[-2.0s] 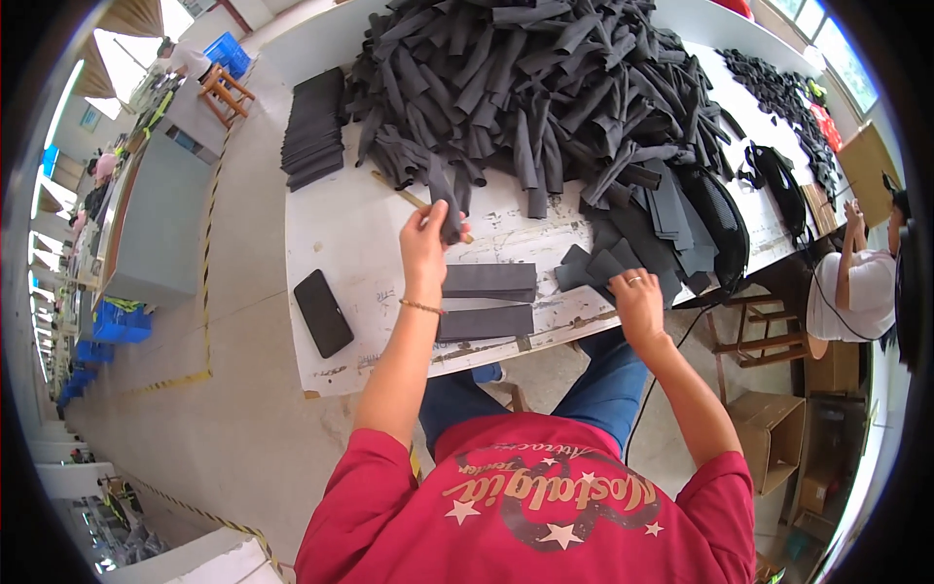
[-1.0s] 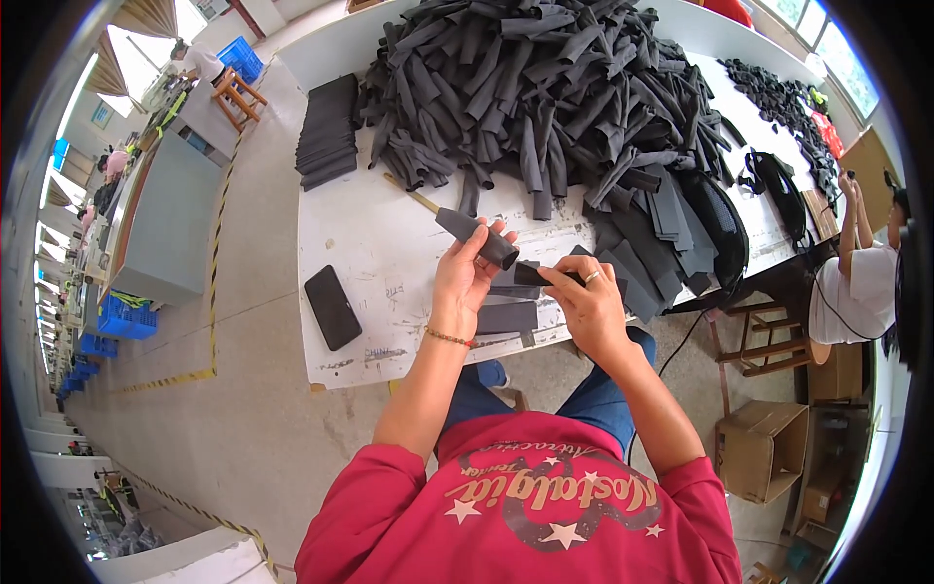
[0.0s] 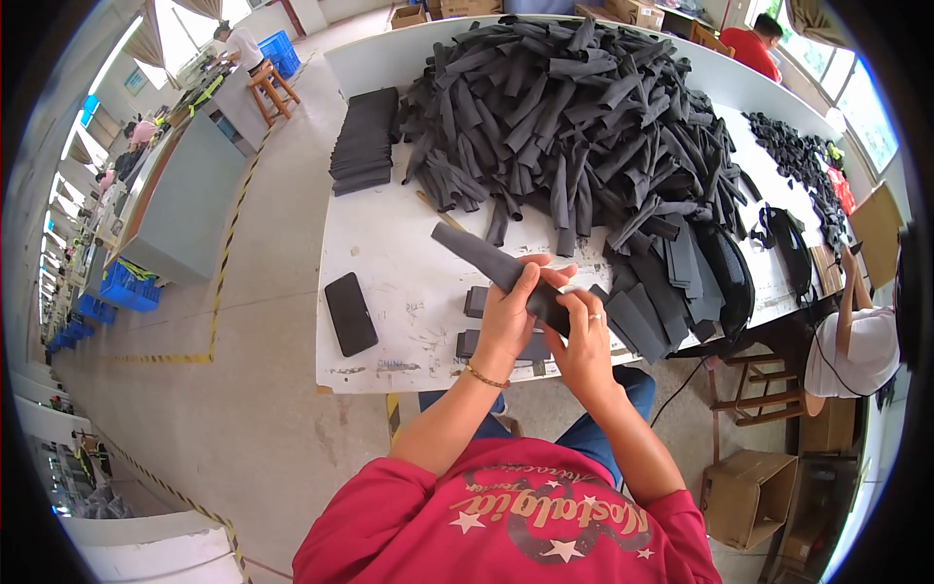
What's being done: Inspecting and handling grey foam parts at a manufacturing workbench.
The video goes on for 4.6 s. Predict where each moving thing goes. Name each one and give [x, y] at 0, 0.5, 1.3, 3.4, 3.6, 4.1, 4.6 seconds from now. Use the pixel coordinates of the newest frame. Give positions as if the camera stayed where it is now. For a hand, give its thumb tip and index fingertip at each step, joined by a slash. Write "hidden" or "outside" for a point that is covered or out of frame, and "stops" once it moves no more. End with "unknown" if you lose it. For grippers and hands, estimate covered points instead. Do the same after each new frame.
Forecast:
grey fabric sleeve: [496, 266] [486, 284] [479, 291] [497, 318] [499, 342] [515, 344] [515, 344]
left hand: [533, 268]/[545, 261] [518, 277]/[537, 272] [508, 275]/[532, 269] [458, 287]/[467, 281] [470, 320]/[468, 318] [492, 208]/[474, 215] [502, 233]/[504, 240]
right hand: [549, 324]/[566, 294] [542, 328]/[551, 315] [547, 326]/[550, 317] [537, 334]/[545, 317] [540, 353]/[550, 336] [618, 335]/[633, 319] [617, 346]/[620, 339]

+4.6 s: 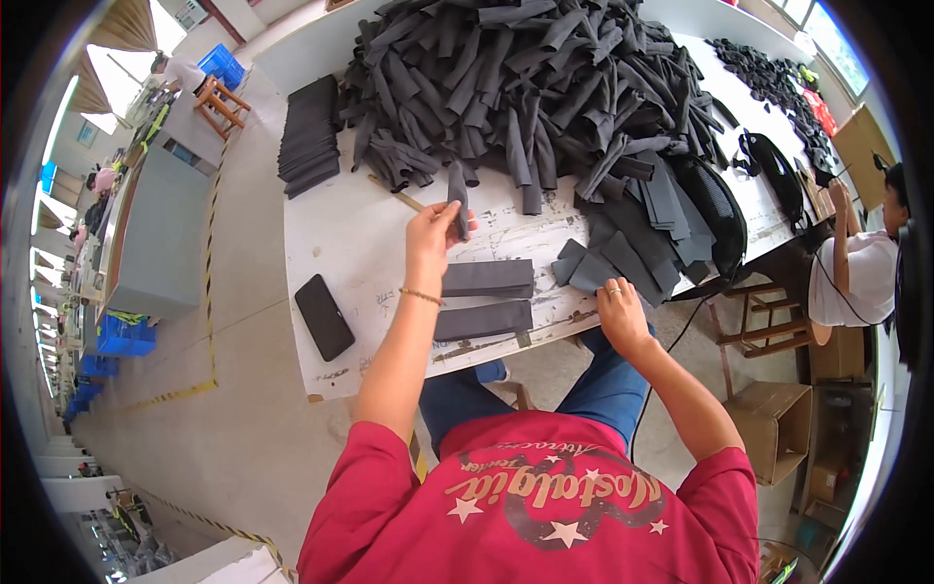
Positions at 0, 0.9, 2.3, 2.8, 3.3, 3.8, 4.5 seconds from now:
grey fabric sleeve: [458, 199] [501, 231] [464, 252] [459, 248] [471, 253] [474, 252] [446, 267]
flat dark foam strip: [595, 273] [543, 311] [558, 273] [552, 276] [532, 271] [537, 269] [513, 300]
left hand: [459, 204]/[463, 210] [504, 245]/[517, 239] [466, 246]/[483, 243] [453, 241]/[472, 235] [469, 247]/[489, 239] [475, 246]/[495, 236] [485, 258]/[507, 248]
right hand: [604, 301]/[606, 293] [546, 267]/[550, 261] [565, 298]/[578, 281] [555, 298]/[565, 264] [555, 283]/[553, 266] [555, 284]/[552, 264] [513, 315]/[516, 288]

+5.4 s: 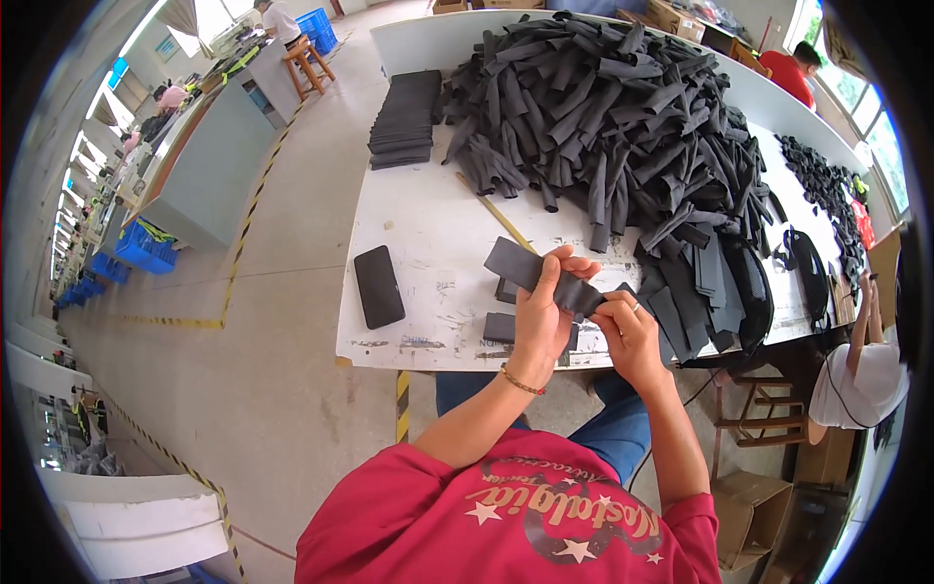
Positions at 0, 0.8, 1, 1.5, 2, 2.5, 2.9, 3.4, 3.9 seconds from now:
grey fabric sleeve: [537, 276] [534, 276] [532, 270] [547, 291] [533, 325] stops
grey fabric sleeve: hidden hidden hidden hidden hidden hidden hidden [489, 176] [506, 242]
flat dark foam strip: hidden hidden hidden hidden hidden [633, 317] [625, 318] [642, 325] [578, 300]
left hand: [549, 256]/[568, 249] [553, 259]/[571, 251] [540, 251]/[562, 241] [495, 258]/[506, 254] [501, 304]/[496, 303] [473, 200]/[471, 203] [490, 171]/[487, 179] [493, 178]/[489, 182] [508, 229]/[501, 230]
right hand: [598, 316]/[602, 313] [590, 315]/[595, 307] [579, 299]/[586, 300] [582, 309]/[591, 302] [572, 322]/[572, 322] [632, 338]/[646, 317] [623, 350]/[626, 336] [649, 325]/[653, 307] [578, 323]/[589, 303]

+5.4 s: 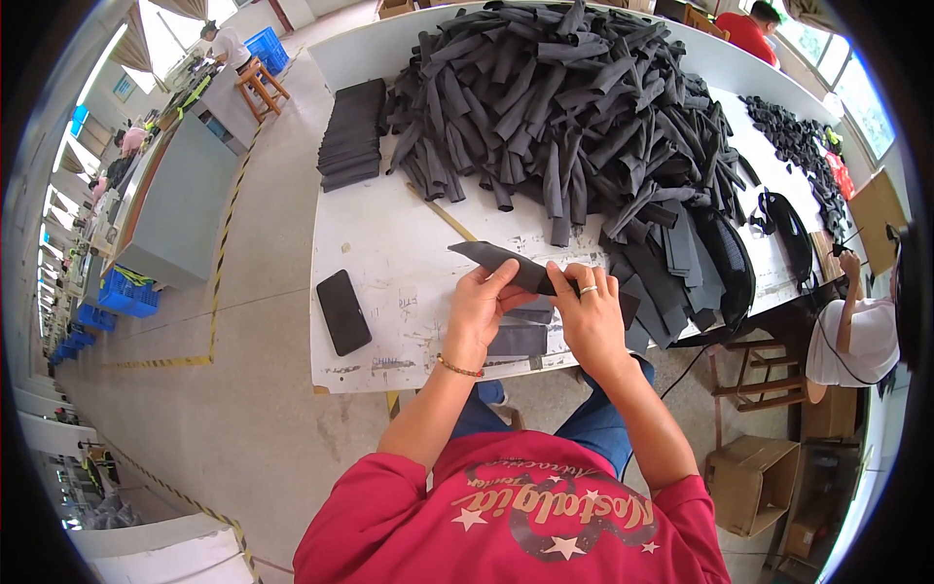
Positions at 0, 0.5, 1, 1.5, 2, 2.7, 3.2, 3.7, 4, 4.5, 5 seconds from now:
grey fabric sleeve: [504, 266] [473, 271] [471, 282] [474, 280] [468, 282] [492, 287] [500, 295] [518, 350] stops
flat dark foam strip: [562, 285] [540, 307] [536, 311] hidden hidden hidden hidden hidden hidden hidden hidden
grey fabric sleeve: hidden hidden hidden hidden hidden hidden hidden hidden [469, 184] [496, 212] [509, 247]
flat dark foam strip: hidden hidden hidden hidden hidden hidden hidden hidden [603, 310] [600, 294] [552, 288]
flat dark foam strip: hidden hidden hidden hidden hidden hidden hidden hidden [586, 321] [616, 357] [616, 357]
left hand: [510, 261]/[517, 263] [518, 267]/[540, 270] [515, 278]/[537, 276] [502, 266]/[522, 257] [498, 270]/[519, 258] [461, 263]/[477, 246] [449, 261]/[463, 252] [448, 283]/[442, 283] [485, 187]/[481, 197] [495, 222]/[498, 217] [517, 269]/[520, 243]
right hand: [557, 301]/[553, 267] [536, 324]/[544, 299] [536, 324]/[542, 310] [539, 317]/[544, 310] [535, 317]/[536, 308] [542, 298]/[548, 299] [537, 311]/[551, 313] [553, 352]/[571, 339] [602, 348]/[604, 328] [615, 307]/[616, 292] [551, 310]/[563, 285]

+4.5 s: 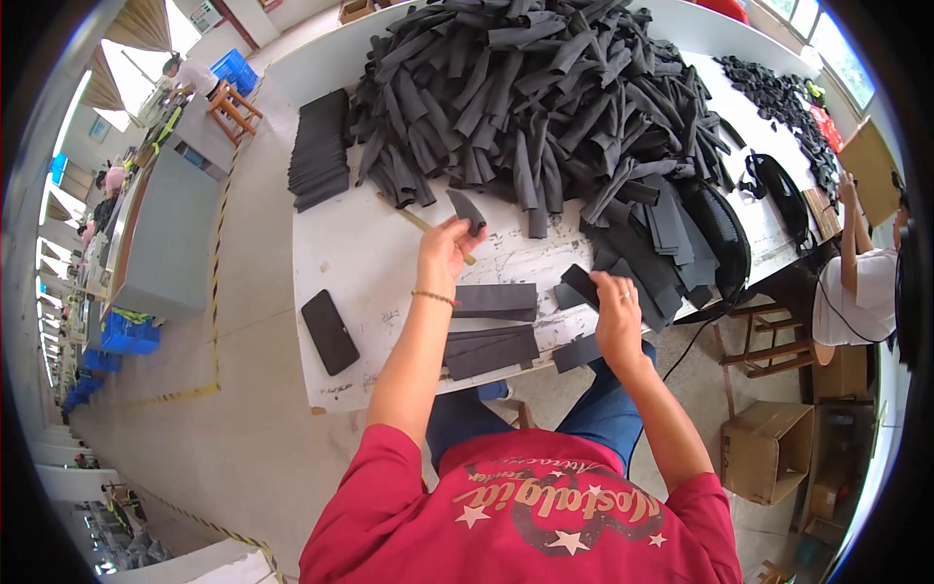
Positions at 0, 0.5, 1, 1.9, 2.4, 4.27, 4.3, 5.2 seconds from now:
grey fabric sleeve: [467, 212] [480, 250] [475, 256] [466, 266] [439, 287] [442, 286] [442, 286] [455, 309]
flat dark foam strip: [582, 285] [528, 287] [535, 285] [533, 286] [526, 312] hidden hidden hidden
left hand: [467, 222]/[470, 216] [491, 270]/[491, 243] [469, 244]/[480, 248] [498, 267]/[494, 252] [476, 267]/[500, 261] [455, 264]/[480, 248] [451, 263]/[475, 246] [404, 282]/[421, 266]
right hand: [600, 296]/[598, 281] [530, 309]/[539, 282] [545, 302]/[548, 274] [528, 303]/[530, 267] [531, 334]/[541, 316] [514, 305]/[524, 304] stops

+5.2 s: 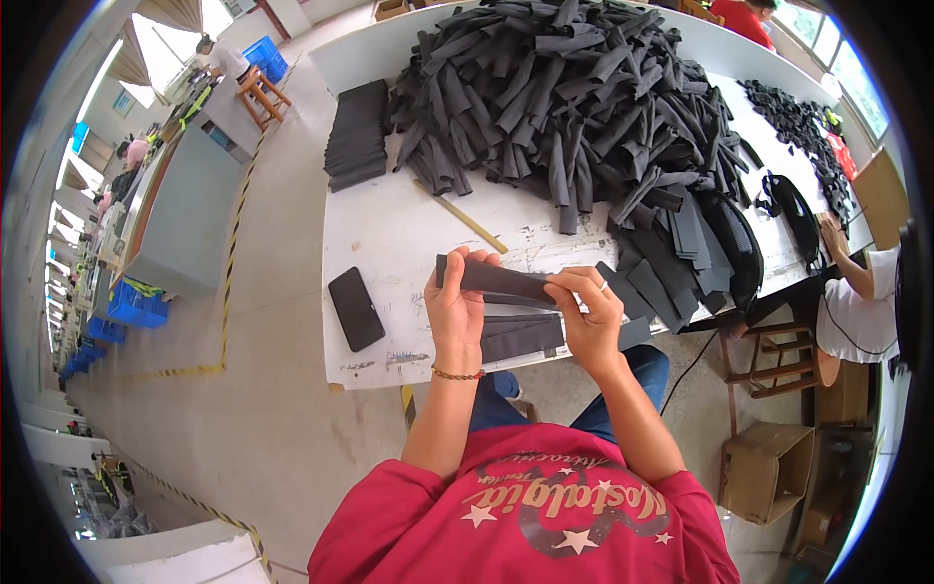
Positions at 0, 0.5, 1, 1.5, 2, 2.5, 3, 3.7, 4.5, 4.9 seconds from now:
grey fabric sleeve: [499, 280] [515, 340] [519, 333] [510, 330] [516, 325] stops
grey fabric sleeve: hidden hidden hidden hidden hidden [406, 148] [446, 214] [518, 245] [479, 250] [474, 249]
flat dark foam strip: [632, 333] [632, 333] [632, 333] [632, 333] [604, 344] [626, 301] [556, 268] [561, 276] [552, 288] [541, 284]
left hand: [447, 256]/[463, 244] [481, 340]/[467, 326] [504, 353]/[502, 315] [503, 353]/[503, 314] [411, 173]/[417, 181] [429, 158]/[427, 165] [433, 206]/[437, 207] [512, 234]/[518, 232] [527, 248]/[549, 251] [497, 237]/[516, 241]
right hand: [554, 288]/[556, 281] [559, 325]/[560, 324] [558, 321]/[568, 312] [541, 346]/[536, 320] [621, 357]/[619, 325] [636, 326]/[632, 311] [554, 294]/[573, 279] [575, 297]/[574, 274] [555, 306]/[560, 289] [549, 304]/[552, 291]

